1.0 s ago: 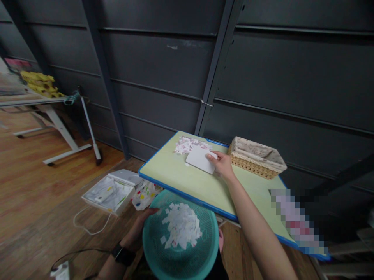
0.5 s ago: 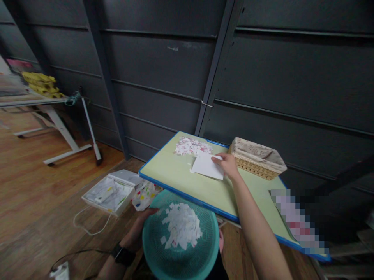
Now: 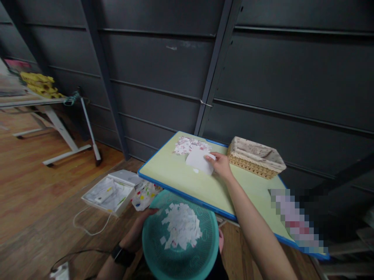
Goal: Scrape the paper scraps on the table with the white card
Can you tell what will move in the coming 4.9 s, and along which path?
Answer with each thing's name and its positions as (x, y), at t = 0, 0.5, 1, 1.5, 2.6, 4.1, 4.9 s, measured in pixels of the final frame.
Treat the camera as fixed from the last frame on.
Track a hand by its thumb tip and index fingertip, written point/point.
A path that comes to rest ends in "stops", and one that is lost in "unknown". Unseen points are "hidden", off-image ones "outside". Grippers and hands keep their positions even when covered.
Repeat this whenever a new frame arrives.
white plastic card: (200, 160) (213, 165) (208, 161) (208, 162) (202, 163) (205, 155) (211, 162)
small white paper scraps: (195, 170) (195, 170) (195, 170) (195, 170) (191, 172) (195, 159) (197, 165)
right hand: (206, 156)/(206, 156) (217, 158)/(217, 159) (215, 156)/(214, 156) (214, 155)/(213, 156) (207, 159)/(210, 160) (212, 154)/(211, 152) (218, 153)/(216, 153)

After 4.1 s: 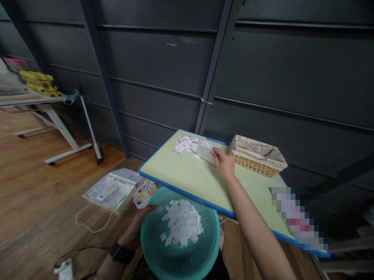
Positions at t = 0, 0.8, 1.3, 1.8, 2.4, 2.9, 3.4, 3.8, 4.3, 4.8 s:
white plastic card: (206, 153) (211, 160) (213, 162) (212, 163) (210, 164) (204, 164) (211, 156) (209, 154) (209, 156) (213, 160)
small white paper scraps: (195, 157) (197, 163) (195, 166) (195, 173) stops
right hand: (212, 153)/(211, 150) (219, 151)/(217, 151) (220, 152)/(218, 153) (218, 153)/(215, 154) (216, 153)/(214, 154) (210, 156)/(212, 157) (219, 150)/(217, 149) (218, 150)/(216, 148) (216, 151)/(215, 149) (220, 153)/(219, 151)

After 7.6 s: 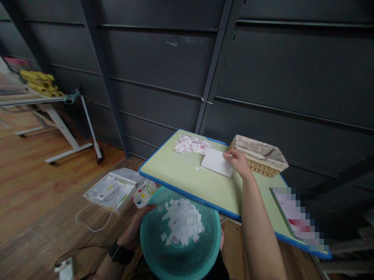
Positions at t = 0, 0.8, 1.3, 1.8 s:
white plastic card: (217, 163) (202, 170) (202, 170) (198, 177)
small white paper scraps: (197, 168) (187, 177) (186, 178) (182, 186)
right hand: (224, 154)/(225, 157) (207, 162)/(211, 165) (206, 163)/(211, 165) (202, 169)/(206, 171)

